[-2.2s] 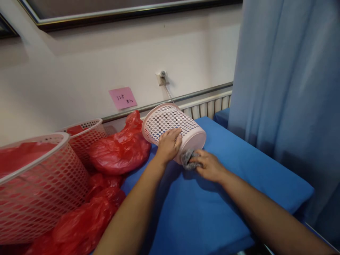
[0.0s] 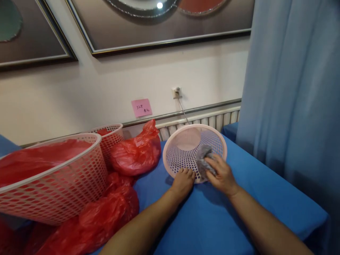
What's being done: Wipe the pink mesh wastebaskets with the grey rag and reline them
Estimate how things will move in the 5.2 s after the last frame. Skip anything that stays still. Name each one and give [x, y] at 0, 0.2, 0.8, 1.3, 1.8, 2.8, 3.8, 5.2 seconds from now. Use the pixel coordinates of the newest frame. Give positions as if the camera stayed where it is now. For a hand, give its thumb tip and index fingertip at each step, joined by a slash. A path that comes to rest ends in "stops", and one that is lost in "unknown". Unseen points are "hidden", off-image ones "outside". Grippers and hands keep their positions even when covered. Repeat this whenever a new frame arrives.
pink mesh wastebasket: [194, 151] [193, 151] [191, 151] [177, 149] stops
grey rag: [204, 160] [199, 171] [183, 176] [197, 160] [197, 161] [191, 166] [191, 167] [187, 168]
left hand: [193, 177]/[194, 175] [192, 187]/[197, 182] [176, 175]/[179, 174] [172, 173]/[172, 174] [168, 173]/[168, 176] [168, 171]/[170, 177] [166, 170]/[168, 178] [167, 170]/[168, 179]
right hand: [210, 168]/[206, 159] [202, 171]/[197, 164] [186, 180]/[183, 163] [200, 168]/[195, 163] [201, 168]/[197, 161] [198, 178]/[190, 169] [199, 175]/[193, 168] [193, 178]/[188, 169]

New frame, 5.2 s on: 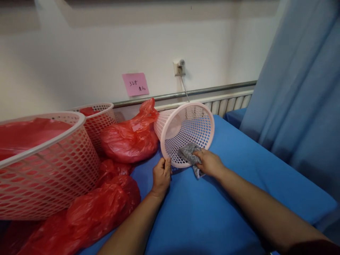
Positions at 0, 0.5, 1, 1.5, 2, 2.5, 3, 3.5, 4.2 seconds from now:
grey rag: [191, 155] [184, 159] [183, 160] [186, 158] [185, 161] [192, 154] [200, 146] [194, 152] [191, 157]
left hand: [170, 158]/[171, 167] [181, 164]/[181, 164] [175, 160]/[176, 168] [183, 165]/[183, 167] [174, 159]/[175, 167] [181, 163]/[180, 165] [174, 159]/[173, 164] [183, 164]/[181, 164] [174, 160]/[175, 162]
right hand: [197, 165]/[191, 156] [191, 170]/[185, 159] [191, 172]/[184, 161] [194, 169]/[187, 160] [194, 170]/[187, 160] [199, 164]/[193, 155] [206, 157]/[200, 149] [199, 161]/[196, 151] [198, 166]/[192, 156]

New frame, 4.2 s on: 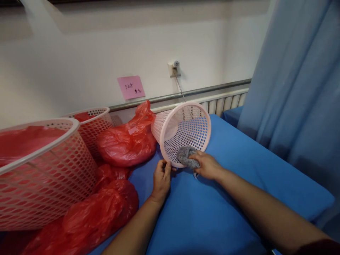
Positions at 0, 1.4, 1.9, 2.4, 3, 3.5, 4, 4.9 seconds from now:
grey rag: [188, 158] [183, 159] [181, 162] [185, 159] [185, 158] [192, 152] [190, 153] [182, 163]
left hand: [171, 162]/[172, 164] [177, 166]/[178, 166] [170, 162]/[169, 166] [180, 166]/[179, 166] [168, 161]/[169, 165] [164, 161]/[166, 163] [180, 167]/[181, 165] [172, 162]/[172, 162]
right hand: [196, 167]/[189, 157] [193, 168]/[186, 158] [190, 173]/[183, 161] [192, 169]/[186, 160] [194, 169]/[187, 158] [201, 160]/[195, 152] [197, 164]/[192, 154] [191, 172]/[184, 162]

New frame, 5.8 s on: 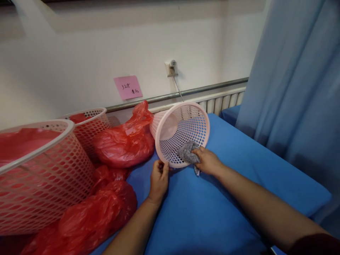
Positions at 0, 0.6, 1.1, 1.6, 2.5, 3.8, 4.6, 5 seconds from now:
grey rag: [189, 154] [193, 150] [195, 147] [190, 151] [188, 154] [194, 149] [190, 153] [188, 156]
left hand: [166, 162]/[166, 162] [170, 163]/[170, 165] [168, 162]/[168, 166] [168, 162]/[169, 167] [178, 167]/[177, 167] [167, 163]/[167, 166] [164, 161]/[163, 167] [180, 169]/[179, 169]

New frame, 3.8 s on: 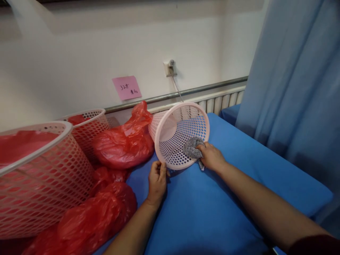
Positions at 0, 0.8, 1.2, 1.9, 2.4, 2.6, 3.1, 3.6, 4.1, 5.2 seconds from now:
grey rag: [194, 149] [190, 153] [188, 157] [189, 156] [196, 148] [186, 161] [199, 144] [201, 142] [191, 155] [198, 147]
left hand: [167, 163]/[167, 166] [164, 162]/[163, 167] [180, 169]/[179, 169] [180, 168]/[180, 169] [170, 164]/[172, 171] [171, 165]/[174, 172] [168, 165]/[169, 172] [174, 166]/[174, 170] [163, 162]/[166, 171] [164, 162]/[164, 167]
right hand: [203, 156]/[196, 149] [203, 160]/[194, 152] [199, 167]/[190, 157] [199, 166]/[189, 156] [206, 155]/[198, 148] [195, 171]/[186, 163] [207, 152]/[201, 144] [208, 152]/[201, 143] [203, 160]/[194, 151] [209, 152]/[200, 147]

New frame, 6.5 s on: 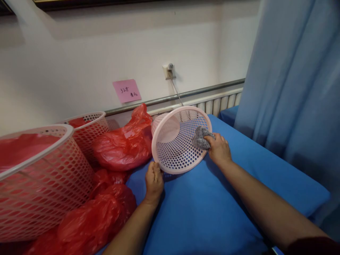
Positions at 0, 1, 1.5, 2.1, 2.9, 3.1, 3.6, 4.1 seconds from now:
grey rag: [202, 139] [186, 164] [204, 137] [209, 108] [204, 137] [205, 132] [183, 166] [174, 135]
left hand: [157, 162]/[160, 172] [178, 169]/[178, 170] [161, 163]/[162, 172] [164, 166]/[166, 172] [168, 170]/[170, 173] [169, 170]/[172, 172] [168, 172]/[172, 169] [172, 173]/[175, 175]
right hand: [210, 146]/[204, 139] [197, 170]/[186, 163] [215, 142]/[209, 135] [206, 119]/[209, 109] [211, 144]/[203, 137] [212, 140]/[205, 133] [194, 174]/[184, 166] [182, 130]/[180, 116]

